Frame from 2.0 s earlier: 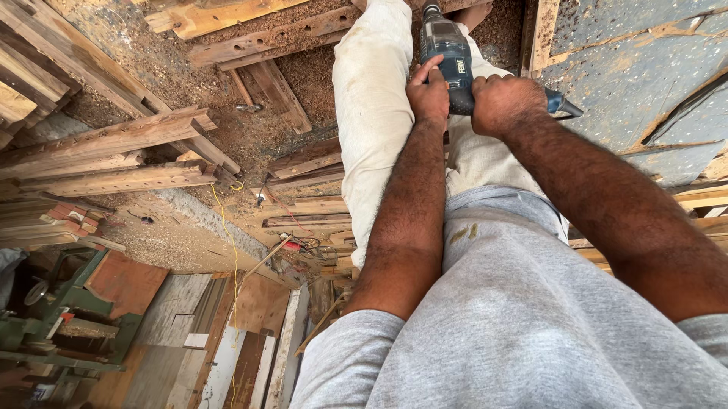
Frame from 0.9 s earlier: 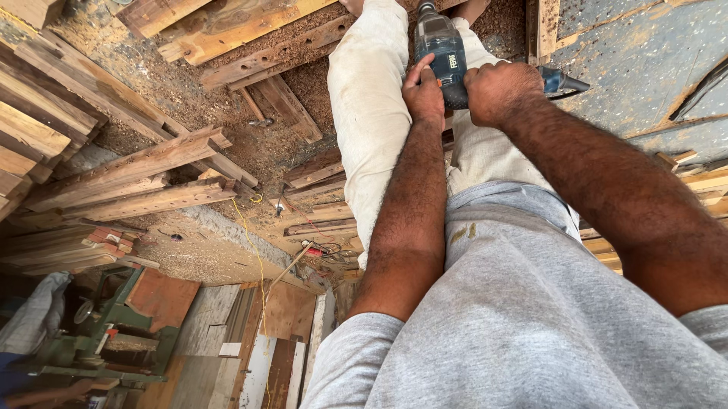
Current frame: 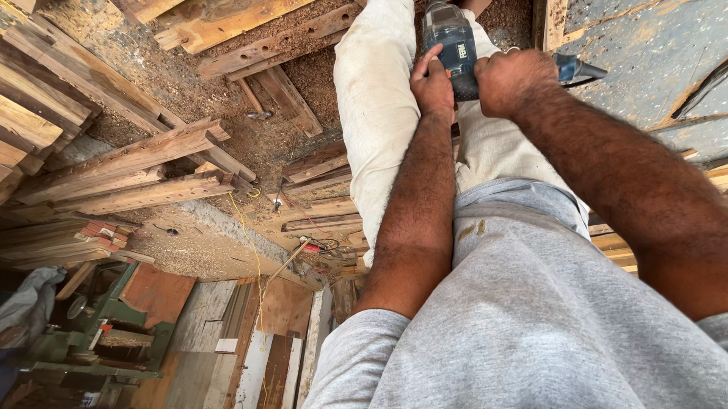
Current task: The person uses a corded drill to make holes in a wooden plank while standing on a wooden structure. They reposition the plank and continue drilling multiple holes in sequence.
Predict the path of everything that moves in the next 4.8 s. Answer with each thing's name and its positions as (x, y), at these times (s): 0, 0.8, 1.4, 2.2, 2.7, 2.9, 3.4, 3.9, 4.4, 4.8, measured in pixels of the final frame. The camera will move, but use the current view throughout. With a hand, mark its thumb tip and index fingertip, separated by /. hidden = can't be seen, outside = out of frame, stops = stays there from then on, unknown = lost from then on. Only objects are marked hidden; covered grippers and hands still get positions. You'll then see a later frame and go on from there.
blue corded power drill: (453, 49) (446, 40) (448, 38) (452, 44) (463, 64) (471, 69) (495, 68) (504, 72) stops
left hand: (435, 59)/(445, 43) (432, 44)/(439, 29) (431, 46)/(439, 29) (448, 34)/(429, 18) (453, 70)/(434, 52) (463, 71)/(442, 49) (485, 72)/(465, 46) (501, 73)/(482, 42) stops
right hand: (495, 90)/(500, 77) (492, 79)/(493, 67) (494, 73)/(494, 58) (485, 97)/(494, 69) (494, 130)/(502, 82) (497, 136)/(503, 77) (504, 138)/(527, 78) (507, 138)/(533, 81) stops

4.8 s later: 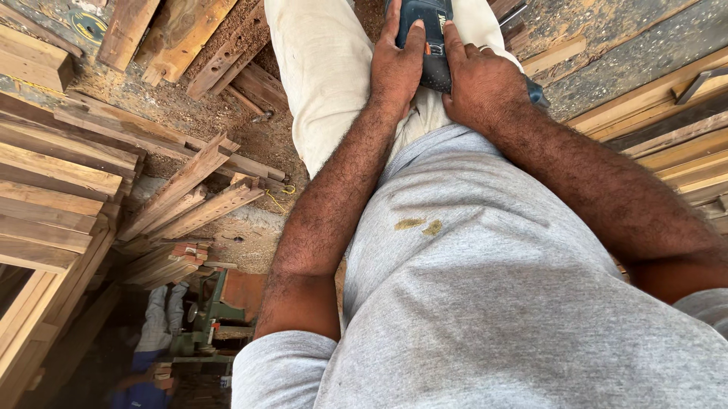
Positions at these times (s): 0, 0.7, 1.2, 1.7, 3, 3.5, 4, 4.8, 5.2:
blue corded power drill: (428, 28) (431, 32) (432, 32) (435, 31) (443, 19) (439, 16) (442, 7) outside outside
left hand: (419, 30)/outside (421, 31)/(404, 3) (421, 31)/(405, 5) (423, 30)/outside (422, 19)/outside (419, 15)/outside (429, 14)/outside (425, 5)/outside (428, 4)/outside
right hand: (449, 98)/(457, 23) (450, 98)/(459, 25) (452, 98)/(460, 24) (453, 100)/(462, 23) (463, 82)/(472, 24) (463, 89)/(469, 26) (462, 85)/(471, 19) (461, 75)/(472, 9) (464, 74)/(475, 8)

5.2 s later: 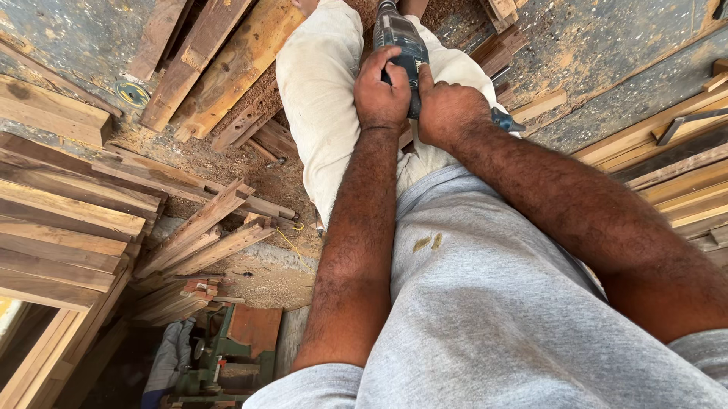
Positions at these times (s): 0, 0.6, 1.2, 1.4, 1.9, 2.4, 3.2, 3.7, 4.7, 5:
left hand: (391, 64)/(394, 49) (401, 62)/(401, 56) (397, 60)/(402, 59) (399, 60)/(403, 59) (398, 61)/(405, 60) (398, 62)/(405, 63) (402, 61)/(407, 63) (402, 60)/(408, 61) (398, 59)/(405, 62) (396, 61)/(403, 58)

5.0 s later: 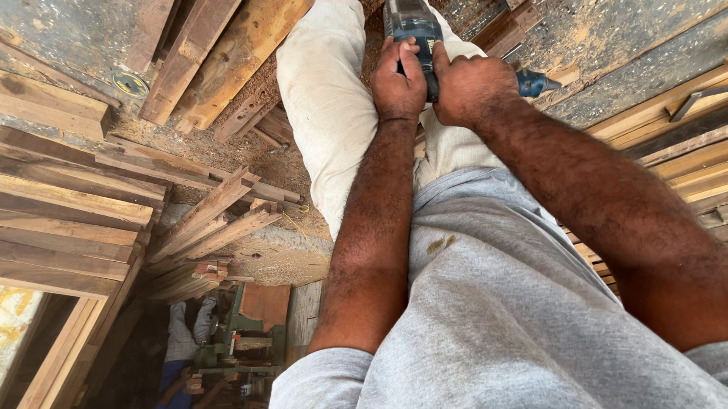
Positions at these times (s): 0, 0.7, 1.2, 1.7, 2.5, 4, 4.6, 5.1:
blue corded power drill: (416, 33) (418, 50) (416, 36) (414, 38) (410, 39) (416, 42) (416, 39) (412, 34)
left hand: (405, 49)/(412, 45) (415, 57)/(390, 52) (416, 37)/(392, 37) (413, 35)/(399, 33) (380, 46)/(391, 47) (392, 40)/(405, 39) stops
right hand: (445, 102)/(445, 47) (448, 118)/(447, 54) (450, 100)/(447, 36) (448, 102)/(444, 38) (448, 96)/(440, 38) (449, 90)/(443, 36) stops

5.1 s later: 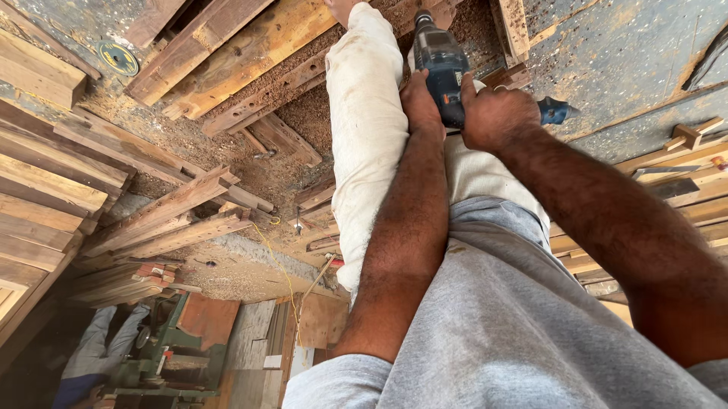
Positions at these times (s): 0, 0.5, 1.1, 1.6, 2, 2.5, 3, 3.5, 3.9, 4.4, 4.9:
blue corded power drill: (442, 70) (442, 66) (444, 70) (457, 70) (471, 43) (478, 16) (480, 12) (464, 58) (443, 73) (445, 60) (448, 50)
left hand: (421, 70)/(430, 71) (421, 69)/(428, 68) (422, 70)/(430, 70) (433, 29)/(445, 23) outside outside outside (481, 7)/outside (453, 53)/(446, 39) (431, 57)/(433, 48) (440, 56)/(442, 44)
right hand: (475, 124)/(472, 77) (477, 115)/(473, 69) (479, 119)/(477, 78) (486, 105)/(488, 58) (499, 67)/(497, 40) (493, 49)/(503, 15) (475, 58)/(489, 27) (461, 78)/(480, 48) (454, 127)/(475, 79) (455, 127)/(474, 78) (452, 119)/(474, 76)

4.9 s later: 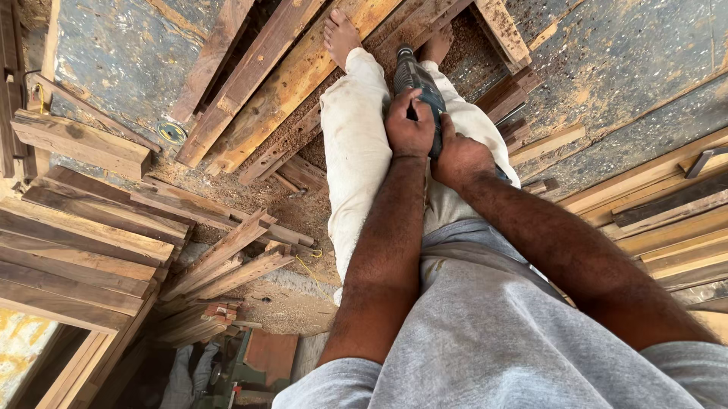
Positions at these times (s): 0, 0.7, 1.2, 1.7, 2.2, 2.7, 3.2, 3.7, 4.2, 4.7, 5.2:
right hand: (436, 157)/(451, 114) (435, 155)/(451, 113) (436, 148)/(450, 109) (443, 150)/(450, 109) (446, 145)/(449, 106) stops

